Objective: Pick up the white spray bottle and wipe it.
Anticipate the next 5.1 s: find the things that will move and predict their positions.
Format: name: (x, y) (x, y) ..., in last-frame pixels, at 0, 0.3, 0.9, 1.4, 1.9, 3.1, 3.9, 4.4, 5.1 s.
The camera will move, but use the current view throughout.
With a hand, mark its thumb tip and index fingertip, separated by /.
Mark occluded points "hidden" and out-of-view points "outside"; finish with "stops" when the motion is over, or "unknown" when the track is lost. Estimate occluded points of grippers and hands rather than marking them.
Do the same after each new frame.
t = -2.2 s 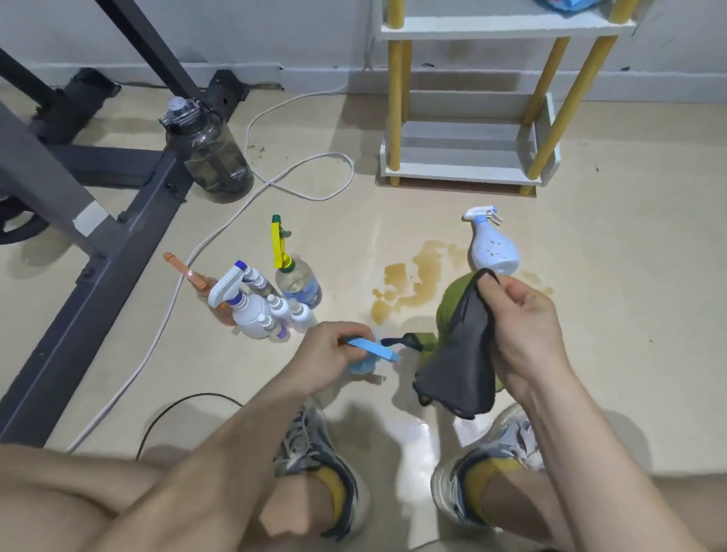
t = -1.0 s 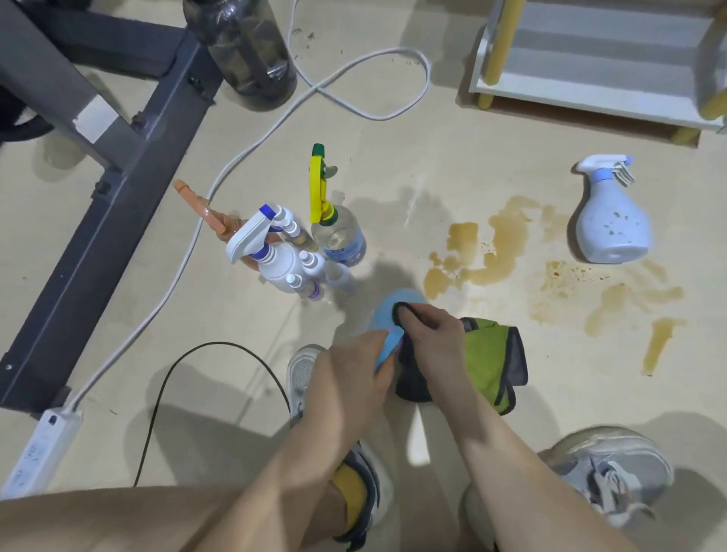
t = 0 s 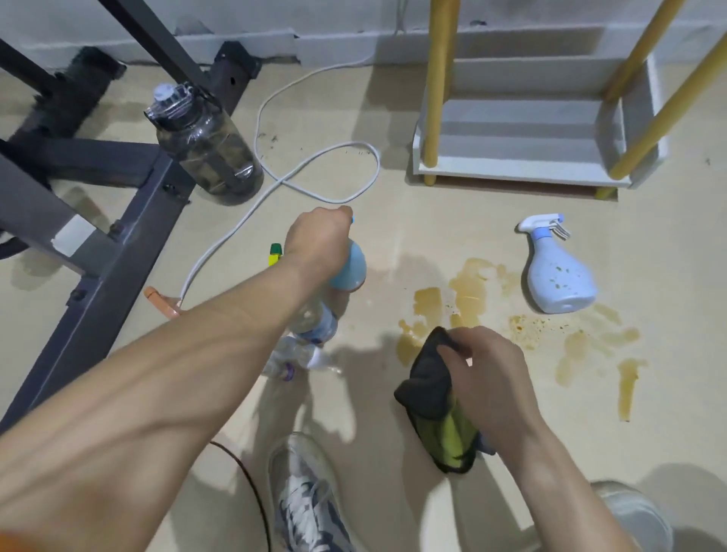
blue spray bottle with pink collar: (349, 267) (348, 275) (324, 259) stops
white spray bottle with pale blue collar: (557, 273) (557, 273) (557, 273) (557, 273) (559, 251) (676, 262) outside outside (586, 342)
green and gray towel: (437, 401) (452, 397) (544, 357) (614, 348) (559, 333) (640, 441) outside outside (681, 508)
left hand: (335, 234)/(339, 217) (337, 248)/(343, 221) (507, 333)/(564, 296) (569, 325)/(580, 308) (569, 275)/(542, 269) (596, 235)/(600, 245) outside unknown
right hand: (450, 341)/(446, 351) (468, 336)/(456, 333) (538, 351)/(546, 284) (640, 337)/(681, 347) (580, 272)/(577, 287) (666, 387)/(660, 323) unknown

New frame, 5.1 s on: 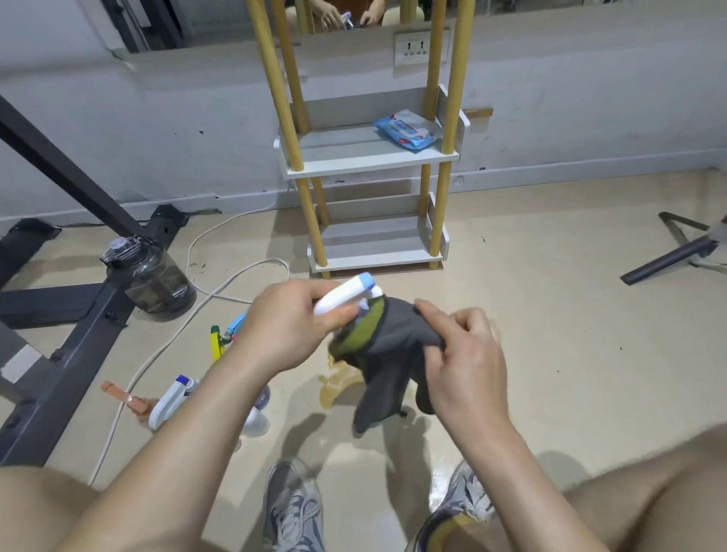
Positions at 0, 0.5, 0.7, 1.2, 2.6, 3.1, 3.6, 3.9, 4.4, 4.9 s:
white spray bottle with pale blue collar: (357, 305) (359, 314) (354, 315) (359, 301) (354, 373) (362, 299) (339, 362) (330, 367) (321, 357) (330, 321)
green and gray towel: (392, 351) (384, 312) (389, 339) (380, 347) (389, 349) (379, 360) (407, 336) (385, 331) (345, 312) (362, 447)
left hand: (358, 305)/(355, 302) (360, 331)/(381, 335) (344, 332)/(362, 335) (338, 305)/(346, 306) (386, 312)/(388, 262) (356, 332)/(345, 310) (361, 293)/(360, 245) (342, 264)/(339, 251) (311, 251)/(315, 273) (313, 239)/(310, 240)
right hand: (434, 342)/(417, 299) (385, 312)/(364, 280) (392, 333)/(362, 302) (393, 328)/(383, 272) (402, 274)/(397, 244) (366, 303)/(351, 282) (367, 320)/(365, 278) (349, 337)/(347, 289) (338, 339)/(325, 302) (294, 361)/(333, 271)

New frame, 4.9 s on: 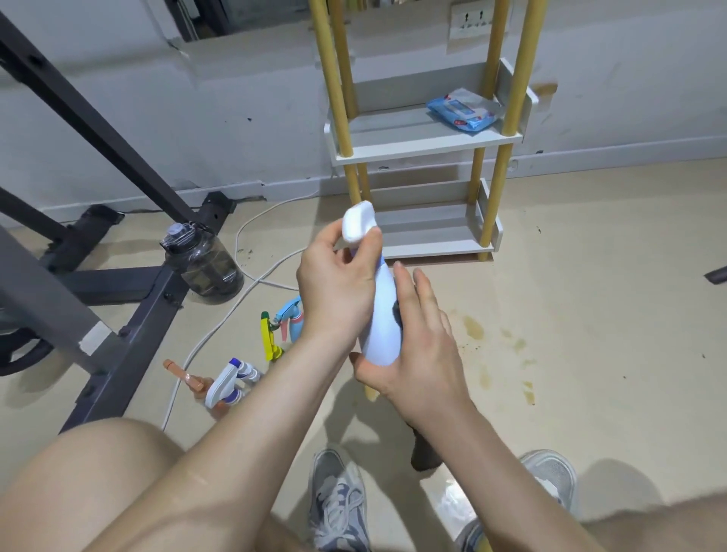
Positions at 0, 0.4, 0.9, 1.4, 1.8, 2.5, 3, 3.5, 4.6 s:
white spray bottle with pale blue collar: (383, 313) (386, 284) (353, 298) (363, 301) (383, 285) (420, 298) (438, 303) (399, 276) (416, 334)
green and gray towel: (424, 450) (389, 371) (414, 387) (423, 359) (415, 321) (462, 364) (454, 400) (425, 326) (453, 383)
left hand: (375, 228)/(369, 229) (385, 317)/(414, 311) (347, 370)/(356, 354) (343, 320)/(356, 286) (395, 298)/(380, 295) (412, 287)/(425, 287) (452, 312)/(436, 267) (393, 282)/(409, 291) (423, 371)/(386, 340)
right hand: (352, 354)/(393, 263) (403, 330)/(393, 292) (416, 344)/(425, 329) (437, 318)/(430, 313) (425, 287)/(421, 276) (418, 256)/(423, 226) (454, 237)/(426, 251) (394, 334)/(429, 269) (446, 272)/(420, 269)

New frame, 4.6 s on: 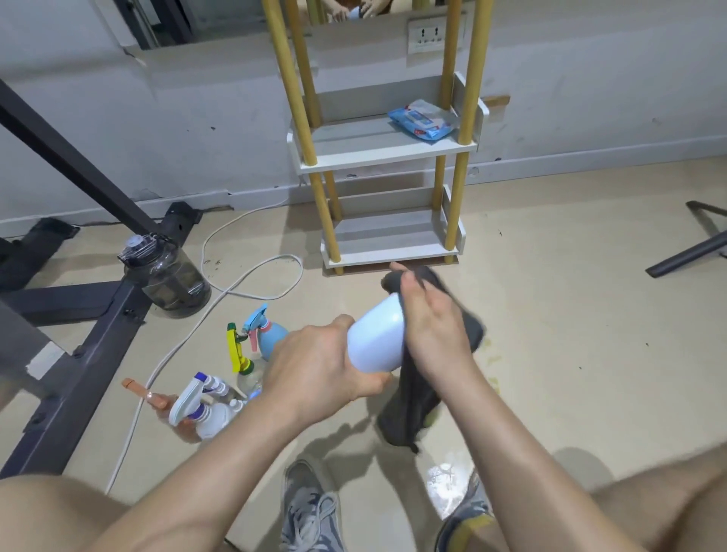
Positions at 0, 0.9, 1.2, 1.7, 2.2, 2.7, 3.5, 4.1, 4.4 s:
white spray bottle with pale blue collar: (375, 336) (340, 247) (324, 236) (322, 289) (348, 302) (346, 329) (275, 347) (375, 359) (383, 386)
green and gray towel: (413, 381) (397, 286) (369, 301) (399, 241) (374, 350) (376, 367) (442, 335) (439, 322) (349, 356)
left hand: (385, 372)/(349, 344) (341, 266)/(346, 260) (323, 249)/(315, 245) (346, 302)/(345, 291) (356, 339)/(335, 282) (377, 360)/(340, 266) (279, 328)/(232, 338) (374, 374)/(367, 366) (405, 417)/(393, 386)
right hand: (402, 274)/(379, 273) (350, 275)/(366, 237) (325, 331)/(328, 285) (319, 278)/(308, 256) (395, 256)/(378, 249) (386, 302)/(371, 289) (494, 295)/(470, 296) (409, 296)/(411, 278) (398, 313)/(380, 322)

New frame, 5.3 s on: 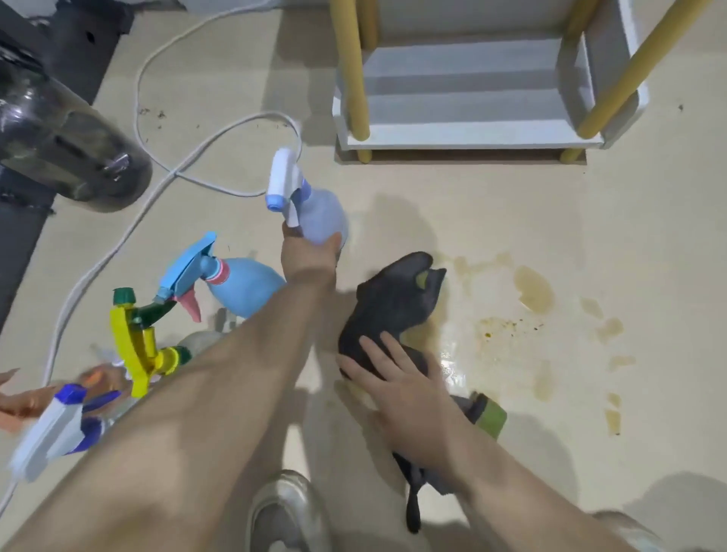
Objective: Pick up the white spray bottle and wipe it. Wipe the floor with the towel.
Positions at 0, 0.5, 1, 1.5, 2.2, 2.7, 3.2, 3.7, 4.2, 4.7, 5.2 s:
green and gray towel: (392, 330) (391, 367) (368, 361) (510, 309) (414, 398) (562, 326) (628, 411) (560, 406) (706, 484) hidden hidden
left hand: (337, 236)/(301, 221) (375, 368)/(360, 332) (366, 417)/(333, 369) (490, 307)/(481, 262) (401, 445)/(379, 400) (555, 318)/(548, 262) (606, 459)/(629, 440) (518, 349)/(540, 370) outside unknown
right hand: (369, 393)/(344, 352) (457, 465)/(422, 390) (383, 358)/(407, 327) (553, 292)/(579, 261) (448, 428)/(428, 379) (623, 319)/(652, 290) (673, 427)/(695, 376) (663, 346)/(619, 394) unknown

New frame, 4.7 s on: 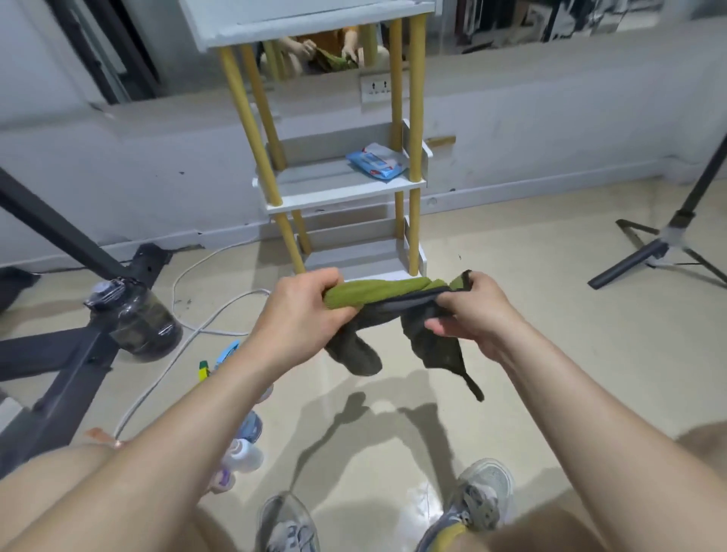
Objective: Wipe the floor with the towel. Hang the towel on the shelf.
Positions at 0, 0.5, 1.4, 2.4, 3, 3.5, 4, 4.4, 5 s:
green and gray towel: (392, 307) (310, 364) (256, 306) (88, 146) (183, 99) (282, 160) (279, 163) (279, 163) hidden
left hand: (352, 302)/(336, 308) (320, 234)/(326, 233) (139, 273)/(152, 274) (53, 102)/(67, 91) (161, 84)/(159, 64) (252, 147)/(265, 146) (128, 127)/(136, 116) outside/(16, 332) (221, 430)/(186, 443)
right hand: (438, 299)/(440, 294) (317, 355)/(314, 346) (336, 246)/(329, 257) (102, 125)/(116, 115) (181, 129)/(211, 133) (231, 163)/(248, 154) (204, 145)/(205, 148) (185, 206)/(156, 217) (219, 370)/(196, 391)

